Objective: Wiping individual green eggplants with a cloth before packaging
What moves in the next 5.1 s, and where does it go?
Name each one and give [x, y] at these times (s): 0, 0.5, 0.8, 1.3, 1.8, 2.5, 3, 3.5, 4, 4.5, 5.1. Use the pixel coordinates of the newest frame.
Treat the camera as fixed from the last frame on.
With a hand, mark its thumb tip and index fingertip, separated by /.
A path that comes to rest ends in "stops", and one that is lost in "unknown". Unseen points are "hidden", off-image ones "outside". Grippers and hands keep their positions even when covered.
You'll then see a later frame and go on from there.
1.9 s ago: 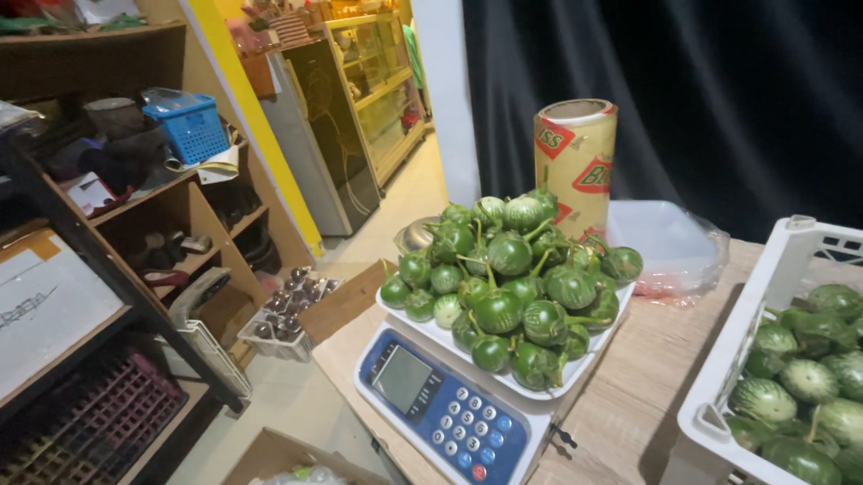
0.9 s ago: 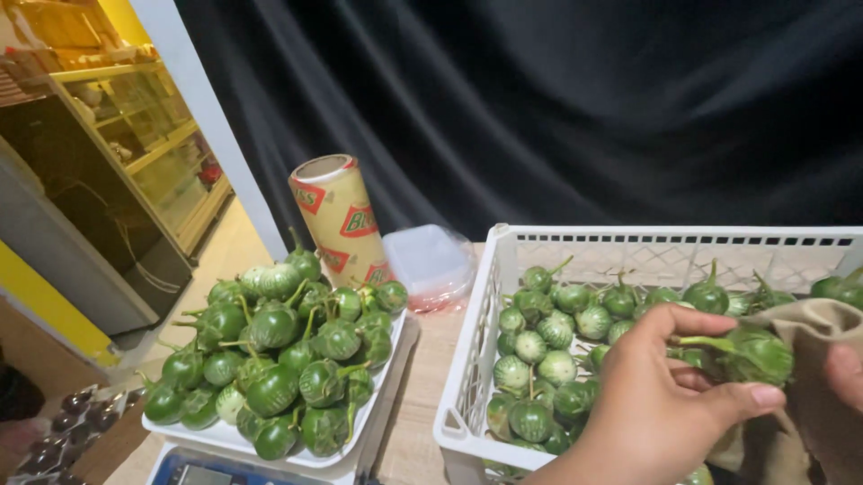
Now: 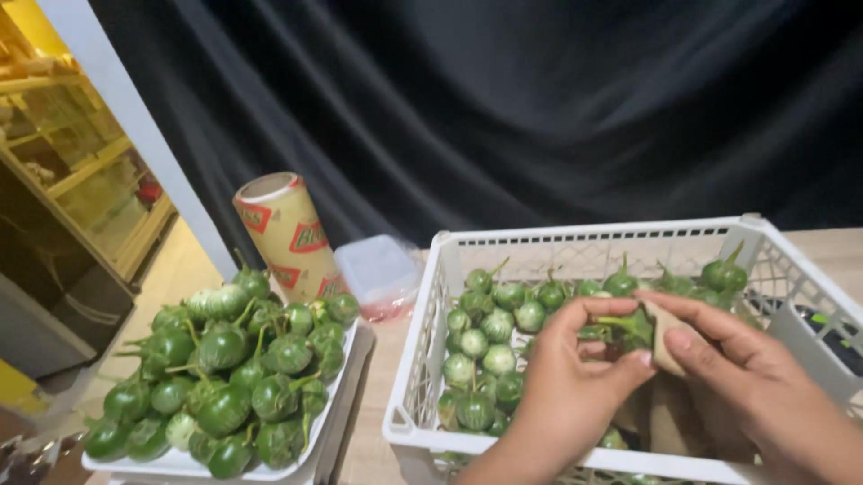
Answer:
round green striped eggplant: [634, 330] [637, 334] [639, 343] [638, 337] [643, 342] [652, 321] [640, 327] [644, 330] [648, 328] [647, 339] [654, 342]
left hand: [653, 358]/[634, 313] [667, 364]/[629, 322] [670, 374]/[634, 329] [638, 348]/[626, 313] [652, 365]/[646, 327] [668, 354]/[627, 309] [612, 319]/[632, 302] [658, 351]/[632, 308] [666, 358]/[629, 313] [681, 373]/[625, 331] [680, 370]/[631, 333]
right hand: [671, 335]/[639, 295] [673, 340]/[649, 302] [670, 342]/[650, 315] [670, 345]/[655, 311] [666, 348]/[653, 310] [670, 337]/[655, 310] [670, 341]/[668, 326] [667, 340]/[645, 324] [712, 307]/[662, 306] [678, 331]/[628, 327] [687, 324]/[667, 348]

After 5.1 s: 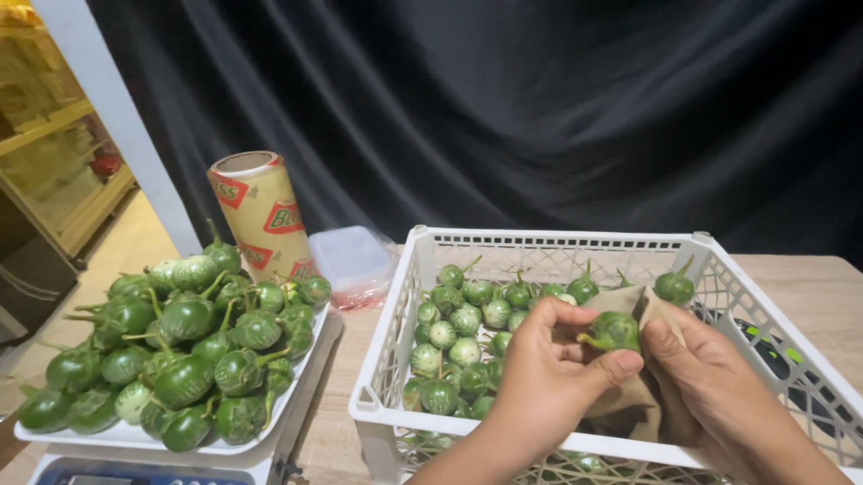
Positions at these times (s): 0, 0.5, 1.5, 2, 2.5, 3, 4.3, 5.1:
tan cloth: [634, 377] [638, 380] [642, 375] [647, 372] [646, 377] [645, 370] [651, 377] [649, 388]
left hand: [635, 357]/[594, 324] [623, 352]/[607, 319] [630, 350]/[594, 298] [635, 365]/[617, 311] [625, 358]/[615, 314] [638, 359]/[595, 315] [647, 370]/[608, 318] [644, 370]/[610, 319]
right hand: [644, 317]/[625, 340] [654, 316]/[625, 316] [659, 306]/[619, 302] [648, 315]/[599, 294] [644, 312]/[606, 314] [640, 321]/[619, 317] [667, 305]/[628, 302] [646, 321]/[600, 302]

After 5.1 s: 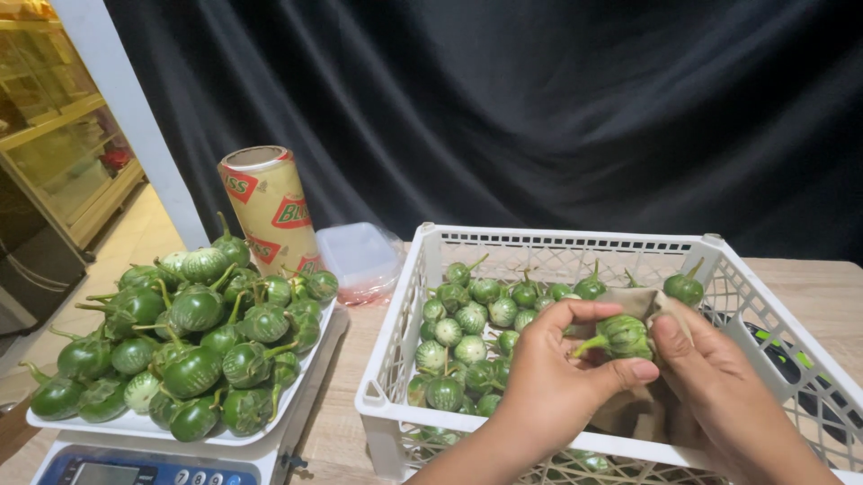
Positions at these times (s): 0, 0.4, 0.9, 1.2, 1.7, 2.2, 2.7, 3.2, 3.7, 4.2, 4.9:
tan cloth: [658, 388] [659, 391] [657, 379] [655, 381] [648, 381] [643, 386] [645, 383] [656, 366] [646, 379] [651, 379] [640, 377]
left hand: [654, 369]/[620, 318] [654, 375]/[627, 319] [648, 372]/[627, 314] [649, 370]/[635, 314] [644, 356]/[610, 307] [635, 348]/[614, 312] [651, 364]/[610, 325] [647, 363]/[619, 320] [624, 354]/[621, 311] [622, 345]/[611, 310] [632, 353]/[607, 313]
right hand: [656, 320]/[609, 301] [659, 318]/[625, 310] [654, 309]/[606, 303] [667, 314]/[628, 303] [666, 317]/[623, 294] [665, 321]/[632, 305] [646, 322]/[602, 310] [686, 304]/[632, 299] [668, 316]/[628, 301] [653, 341]/[649, 322] [652, 327]/[635, 327]

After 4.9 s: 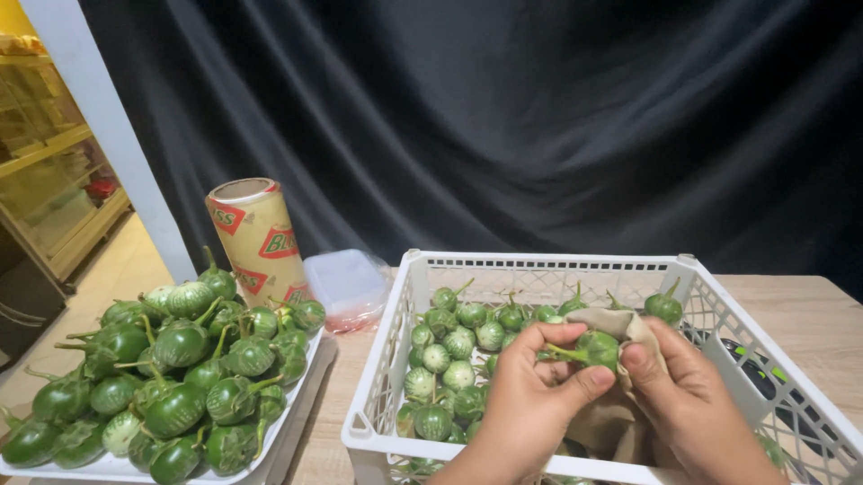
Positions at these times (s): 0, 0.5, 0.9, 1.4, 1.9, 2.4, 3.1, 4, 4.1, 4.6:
round green striped eggplant: [599, 352] [608, 355] [611, 357] [591, 353] [595, 348] [608, 372] [610, 377] [603, 361] [594, 356] [607, 364]
tan cloth: [620, 397] [631, 397] [628, 400] [628, 385] [638, 389] [639, 398] [637, 397] [633, 387] [620, 393] [640, 390]
left hand: [611, 374]/[586, 335] [609, 375]/[596, 333] [608, 373]/[593, 332] [600, 354]/[586, 340] [567, 323]/[599, 346] [592, 342]/[616, 362] [595, 355]/[609, 370] [581, 345]/[598, 355] [577, 342]/[593, 349] [581, 343]/[607, 361]
right hand: [629, 348]/[613, 348] [651, 331]/[617, 317] [643, 340]/[609, 318] [616, 366]/[632, 364] [643, 340]/[640, 329] [639, 347]/[637, 371] [630, 341]/[610, 347] [650, 334]/[605, 332] [631, 350]/[600, 333] [655, 332]/[650, 366]

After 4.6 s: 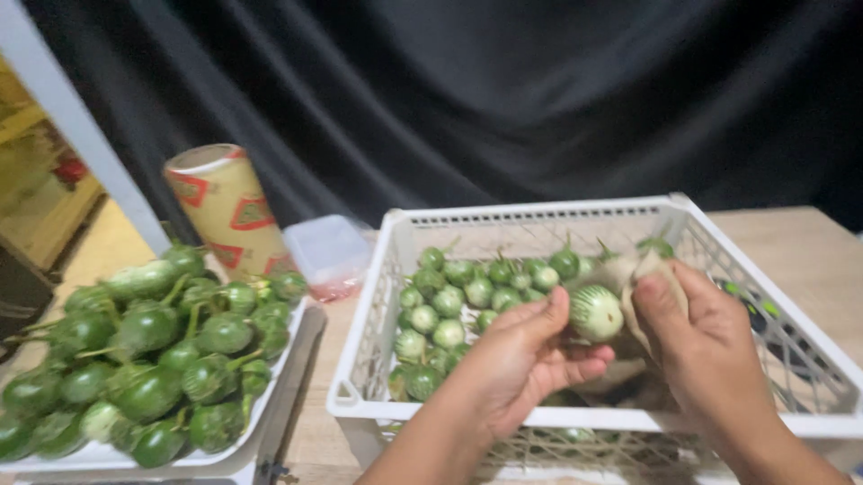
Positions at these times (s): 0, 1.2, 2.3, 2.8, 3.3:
round green striped eggplant: [595, 313] [581, 314] outside hidden hidden
tan cloth: [628, 337] [636, 333] hidden hidden [704, 286]
left hand: [567, 293]/[594, 310] [560, 291]/[587, 309] outside unknown
right hand: [644, 276]/[638, 312] [620, 290]/[620, 307] outside unknown

